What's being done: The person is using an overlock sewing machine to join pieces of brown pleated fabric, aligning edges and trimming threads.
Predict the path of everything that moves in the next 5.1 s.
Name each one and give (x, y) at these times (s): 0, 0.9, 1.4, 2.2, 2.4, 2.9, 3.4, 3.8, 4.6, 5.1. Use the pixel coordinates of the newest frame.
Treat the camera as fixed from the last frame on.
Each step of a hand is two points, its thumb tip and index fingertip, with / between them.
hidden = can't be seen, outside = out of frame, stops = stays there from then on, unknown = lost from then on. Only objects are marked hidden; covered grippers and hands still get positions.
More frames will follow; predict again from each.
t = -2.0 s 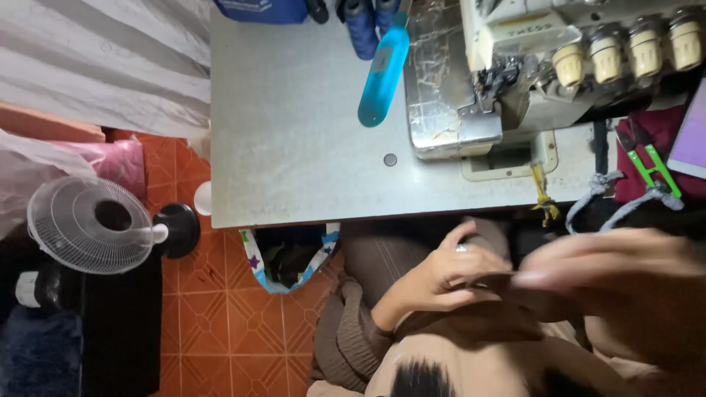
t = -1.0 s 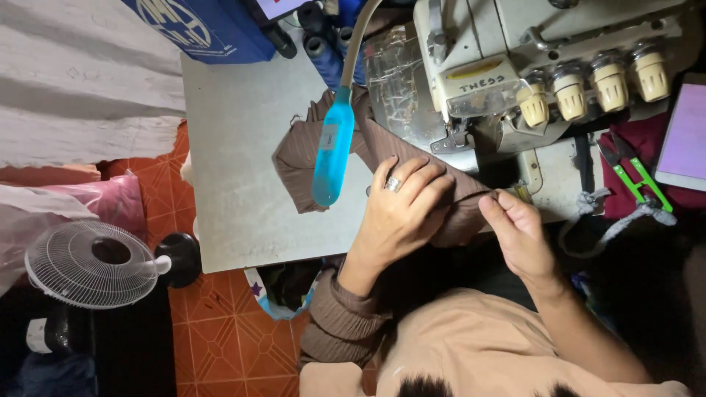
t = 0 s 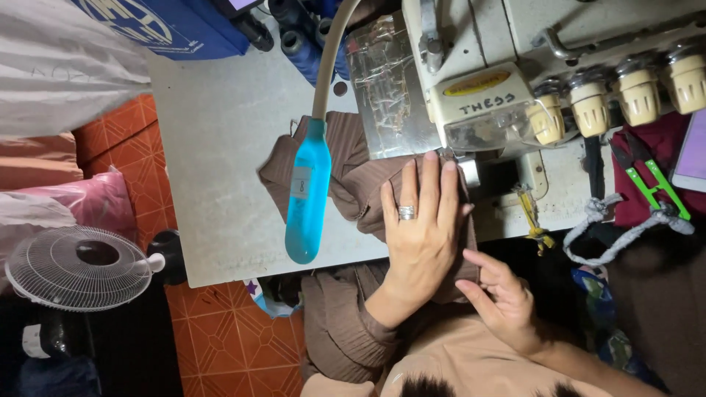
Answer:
brown pleated fabric piece: (366, 190) (378, 149) (401, 131) (351, 125) (332, 150) (368, 215) (383, 193) (406, 179) (384, 148) (386, 137)
left hand: (467, 200)/(450, 164) (452, 212)/(449, 190) (446, 177)/(409, 141) (289, 201)/(263, 191) (227, 237)/(231, 228) outside/(390, 391) (300, 216)/(297, 236) (306, 89)/(281, 57) (463, 221)/(457, 182) (454, 205)/(473, 166)
right hand: (462, 285)/(468, 252) (468, 251)/(469, 228) (464, 194)/(455, 178) (451, 265)/(439, 252) (411, 274)/(396, 263) (372, 262)/(377, 261) (441, 249)/(409, 230) (458, 226)/(442, 212) (475, 258)/(460, 252) (476, 292)/(470, 275)

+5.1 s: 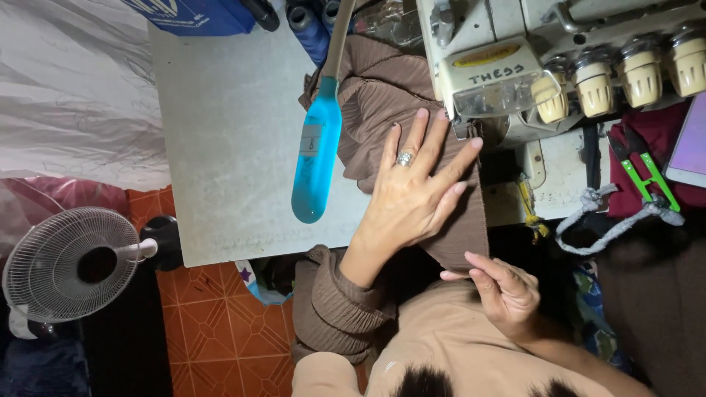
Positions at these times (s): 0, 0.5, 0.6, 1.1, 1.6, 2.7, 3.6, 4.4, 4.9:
brown pleated fabric piece: (392, 116) (391, 108) (386, 94) (377, 77) (403, 129) (348, 215) (319, 216) (378, 224) (379, 186)
green thread snips: (641, 171) (641, 171) (641, 171) (641, 171) (641, 171) (466, 237) (609, 168) (618, 180) (618, 180)
left hand: (456, 184)/(478, 144) (456, 189)/(449, 160) (454, 176)/(439, 149) (445, 131)/(412, 96) (350, 145)/(345, 125) (328, 255)/(330, 260) (411, 248)/(403, 238) (322, 306)/(340, 305) (244, 119)/(244, 114)
right hand: (473, 274)/(469, 257) (468, 223)/(464, 194) (468, 201)/(461, 175) (471, 188)/(465, 162) (503, 203)/(494, 192) (461, 253)/(475, 217) (599, 171)/(625, 151) (476, 193)/(396, 187) (428, 247)/(418, 227)

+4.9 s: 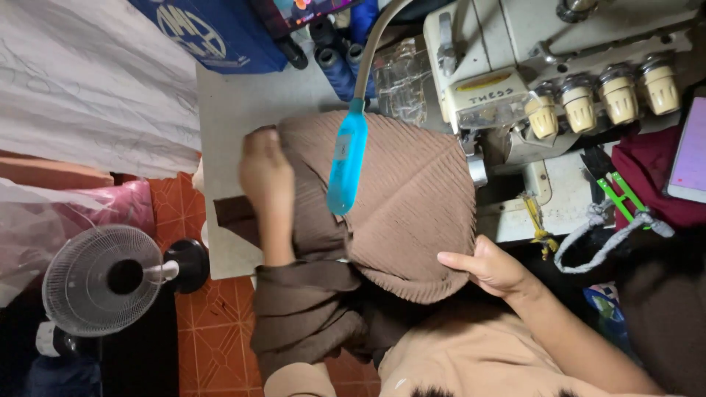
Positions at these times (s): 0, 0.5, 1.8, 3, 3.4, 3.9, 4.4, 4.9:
brown pleated fabric piece: (392, 198) (380, 192) (411, 183) (410, 184) (400, 183) (407, 187) (412, 182) (412, 181)
left hand: (276, 138)/(275, 134) (459, 196)/(468, 160) (335, 246)/(337, 220) (312, 243)/(328, 235) (399, 247)/(385, 232) (425, 246)/(421, 232) (418, 236)/(418, 233) (414, 231)/(416, 224)
right hand: (438, 255)/(429, 237) (450, 243)/(447, 235) (449, 240)/(439, 228) (450, 237)/(443, 227) (446, 230)/(439, 232) (448, 235)/(445, 244) (447, 233)/(446, 240) (449, 233)/(448, 234)

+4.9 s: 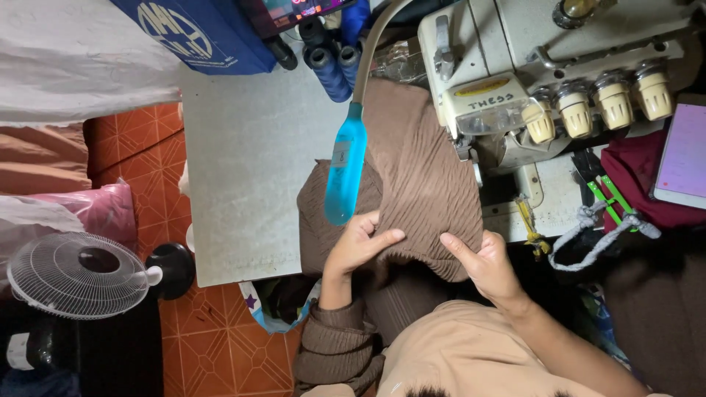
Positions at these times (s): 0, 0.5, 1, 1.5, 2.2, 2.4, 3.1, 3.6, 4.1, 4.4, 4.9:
brown pleated fabric piece: (403, 182) (403, 182) (401, 184) (402, 185) (397, 183) (391, 182) (389, 191) (394, 188) (396, 192) (397, 185) (397, 185)
left hand: (405, 232)/(407, 225) (370, 191)/(355, 172) (363, 203)/(343, 184) (352, 209)/(324, 194) (406, 238)/(387, 217) (389, 246)/(363, 221) (341, 232)/(328, 247) (391, 223)/(393, 232) (413, 253)/(415, 236) (398, 236)/(403, 227) (402, 235)/(404, 219)
right hand: (441, 233)/(439, 235) (436, 227)/(444, 243) (445, 208)/(440, 210) (448, 214)/(443, 216) (436, 229)/(431, 231) (437, 231)/(430, 229) (440, 228)/(435, 229) (435, 237)/(432, 245) stops

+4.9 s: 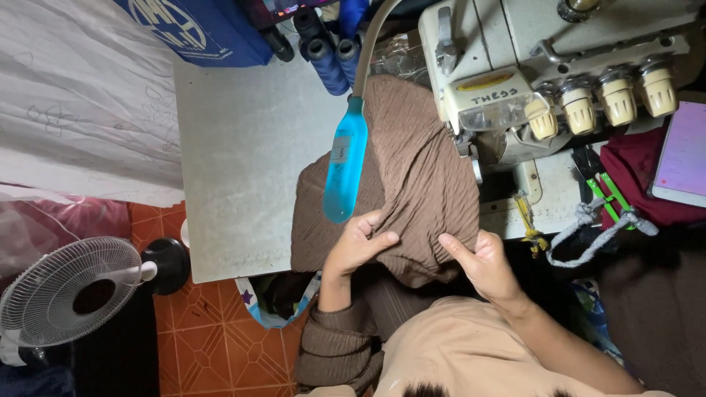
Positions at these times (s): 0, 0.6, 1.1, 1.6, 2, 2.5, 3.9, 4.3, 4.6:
brown pleated fabric piece: (397, 182) (395, 182) (395, 177) (391, 177) (392, 180) (382, 191) outside hidden hidden
brown pleated fabric piece: hidden hidden hidden hidden hidden hidden (361, 312) (361, 312) (366, 327)
green thread snips: (601, 187) (601, 187) (601, 187) (601, 187) (593, 182) (582, 218) (588, 187) stops
left hand: (401, 232)/(404, 216) (375, 196)/(354, 170) (360, 173)/(351, 160) (343, 173)/(326, 156) (334, 171)/(311, 153) (316, 190)/(295, 173) (347, 345)/(357, 325) (352, 272)/(349, 280) (349, 282)/(347, 289)
right hand: (439, 232)/(436, 242) (444, 224)/(442, 220) (445, 211)/(442, 217) (463, 200)/(459, 211) (599, 202)/(609, 186) (589, 218)/(585, 208) (532, 218)/(522, 218) (384, 299)/(386, 298) (352, 293)/(350, 278)

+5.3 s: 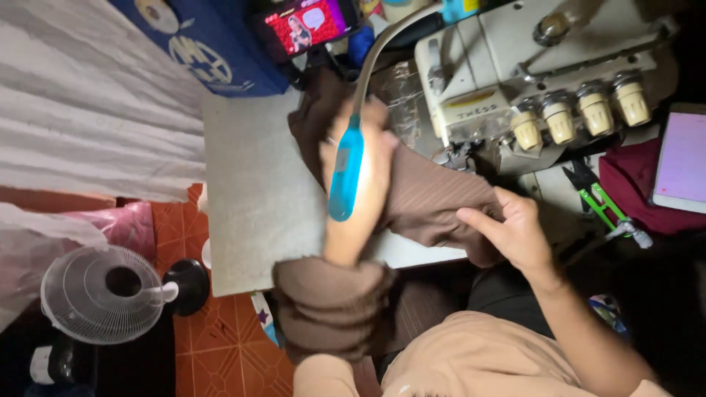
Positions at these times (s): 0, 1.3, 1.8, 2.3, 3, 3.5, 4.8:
brown pleated fabric piece: (414, 193) (390, 159) (392, 153) (389, 141) (410, 160) (407, 159) (343, 128)
left hand: (392, 139)/(385, 116) (446, 190)/(439, 194) (450, 191)/(449, 191) (449, 185)/(452, 156) (468, 261)/(474, 254) (473, 261)/(477, 260) (442, 161)/(407, 128)
right hand: (457, 215)/(463, 198) (470, 236)/(480, 239) (474, 236)/(485, 241) (468, 220)/(464, 215) (484, 260)/(473, 236) (488, 263)/(474, 234) (465, 202)/(463, 179)

